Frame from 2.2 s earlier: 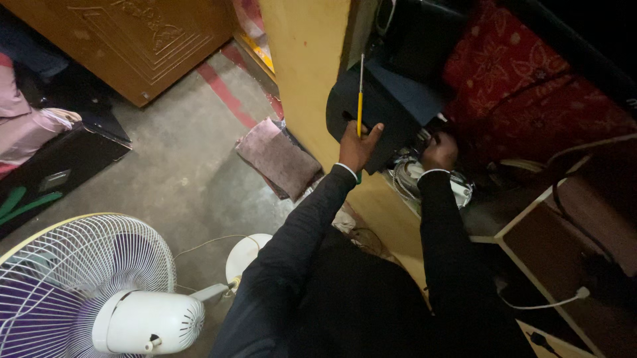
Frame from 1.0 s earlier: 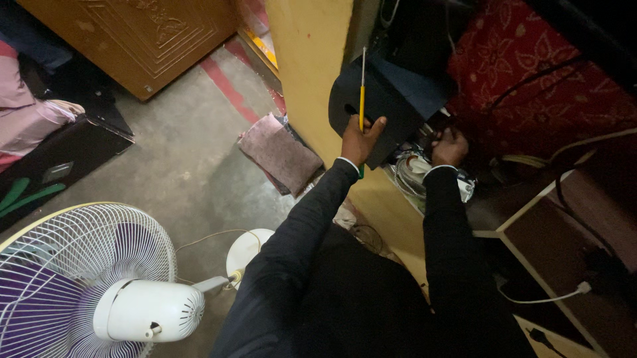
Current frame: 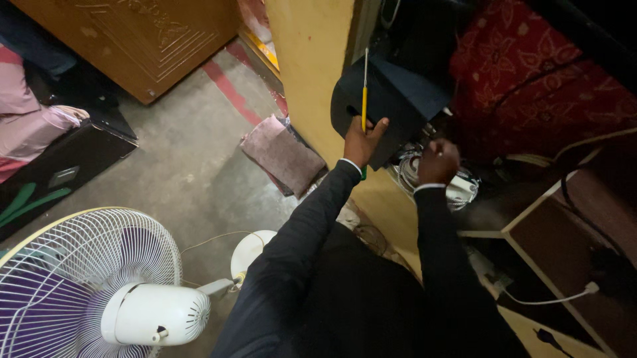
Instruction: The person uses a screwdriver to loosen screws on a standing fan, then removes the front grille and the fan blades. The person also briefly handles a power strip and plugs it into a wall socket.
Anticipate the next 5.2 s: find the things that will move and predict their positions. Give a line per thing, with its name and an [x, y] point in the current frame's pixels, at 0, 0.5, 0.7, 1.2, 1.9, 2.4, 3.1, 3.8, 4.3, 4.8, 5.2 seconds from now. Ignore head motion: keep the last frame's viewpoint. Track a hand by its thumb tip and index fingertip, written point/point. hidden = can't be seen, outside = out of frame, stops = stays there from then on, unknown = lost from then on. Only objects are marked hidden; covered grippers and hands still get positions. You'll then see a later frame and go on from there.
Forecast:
right hand: [433, 148]/[436, 146] [405, 165]/[429, 159] [406, 162]/[426, 157] [410, 159]/[427, 154] [409, 161]/[425, 156] [406, 163]/[420, 153] [428, 153]/[433, 150] [429, 141]/[434, 135] [429, 140]/[432, 133] stops

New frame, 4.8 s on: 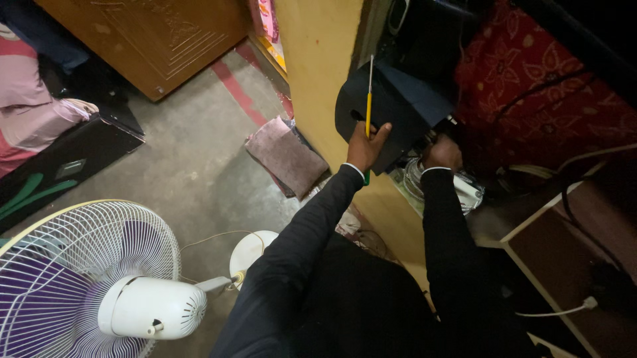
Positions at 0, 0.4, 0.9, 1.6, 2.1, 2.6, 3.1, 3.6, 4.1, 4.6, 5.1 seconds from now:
right hand: [434, 141]/[438, 138] [430, 142]/[434, 139] [431, 143]/[435, 138] [433, 142]/[435, 139] [451, 138]/[452, 138] [431, 144]/[436, 143] stops

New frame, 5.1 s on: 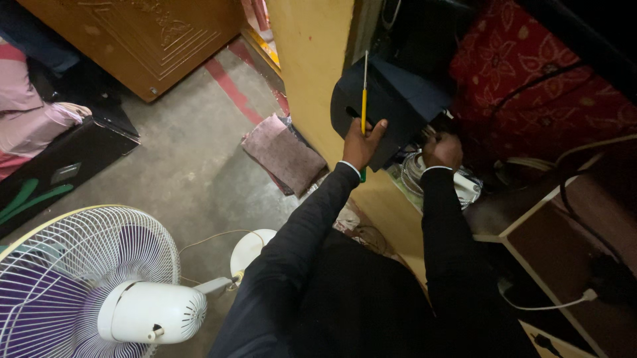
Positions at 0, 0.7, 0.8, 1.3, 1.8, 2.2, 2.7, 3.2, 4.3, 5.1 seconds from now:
yellow screwdriver with green handle: [363, 112] [364, 124] [366, 142] [394, 195] [406, 206] [359, 159] [374, 141] [389, 170] [444, 216] [445, 215]
left hand: [386, 123]/[369, 130] [379, 130]/[374, 140] [375, 151]/[380, 160] [382, 177]/[393, 177] [414, 208]/[420, 206] [369, 163]/[374, 169] [402, 138]/[378, 122] [397, 169]/[397, 155] [417, 175]/[406, 167] [419, 174]/[409, 166]
right hand: [432, 137]/[435, 136] [397, 182]/[399, 177] [386, 202]/[390, 189] [393, 222]/[400, 228] [393, 227]/[396, 223] [386, 215]/[390, 205] [408, 155]/[407, 157] [412, 180]/[409, 183] [456, 253]/[462, 239] [458, 252]/[464, 239]

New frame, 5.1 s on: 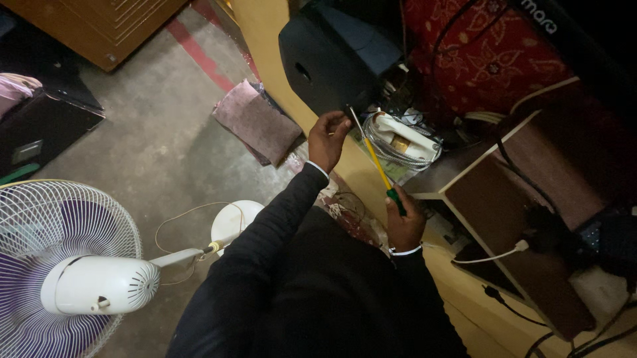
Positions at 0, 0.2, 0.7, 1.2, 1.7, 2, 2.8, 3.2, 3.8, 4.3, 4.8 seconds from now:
left hand: [349, 122]/[342, 116] [348, 123]/[341, 115] [347, 125]/[340, 116] [353, 125]/[347, 118] [360, 124]/[358, 117] [360, 124]/[358, 114] [341, 115]/[317, 97] [347, 115]/[316, 91] [347, 114]/[320, 89] [331, 89]/[307, 75] [331, 75]/[299, 66]
right hand: [389, 198]/[395, 186] [388, 199]/[396, 185] [389, 199]/[397, 186] [388, 200]/[395, 186] [389, 200]/[397, 186] [390, 200]/[397, 187] [393, 197]/[404, 191] [397, 195]/[407, 188] [394, 199]/[406, 192] [401, 191]/[406, 181] [391, 192]/[399, 183]

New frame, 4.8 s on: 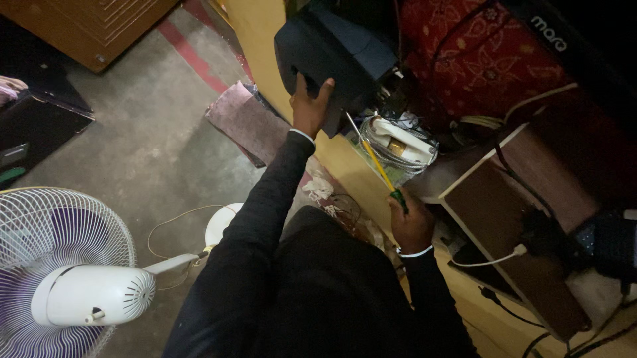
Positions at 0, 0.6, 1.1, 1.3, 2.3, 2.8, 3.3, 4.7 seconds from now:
yellow screwdriver with green handle: [377, 165] [376, 165] [374, 165] [370, 170] [374, 177] [362, 176] [360, 177] hidden
left hand: [333, 81]/[300, 71] [329, 85]/[297, 73] [331, 84]/[296, 74] [330, 86]/[297, 74] [345, 116]/[300, 78] [346, 118]/[303, 80] [344, 119]/[303, 82] [311, 233]/[306, 183]
right hand: [391, 198]/[399, 189] [391, 199]/[398, 189] [390, 197]/[393, 188] [383, 200]/[386, 192] [385, 210]/[389, 204] [372, 201]/[376, 195] [371, 200]/[375, 195] [356, 203]/[358, 191]

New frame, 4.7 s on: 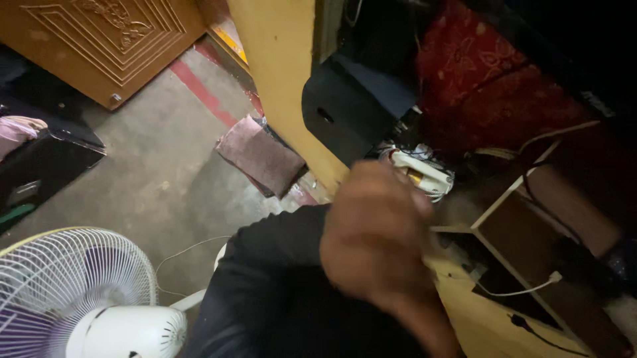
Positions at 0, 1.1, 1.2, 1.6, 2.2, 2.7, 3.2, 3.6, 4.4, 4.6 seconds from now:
yellow screwdriver with green handle: hidden [386, 164] [373, 164] [324, 111] [340, 111] [340, 113] [341, 113] [341, 113] [339, 111] [338, 109]
left hand: [464, 339]/[433, 277] [380, 170]/[377, 154] [377, 177]/[377, 177] [334, 123]/[336, 128] [353, 124]/[346, 112] [352, 123]/[345, 110] [353, 125]/[344, 110] [352, 124]/[344, 110] [349, 122]/[342, 108] [348, 120]/[340, 106]
right hand: [381, 240]/[381, 227] [387, 205]/[386, 195] [378, 199]/[375, 188] [387, 154]/[388, 148] [387, 138]/[387, 135] [385, 166]/[387, 159] [402, 169]/[414, 155] [395, 168]/[410, 156] [401, 177]/[423, 168] [409, 169]/[420, 169]

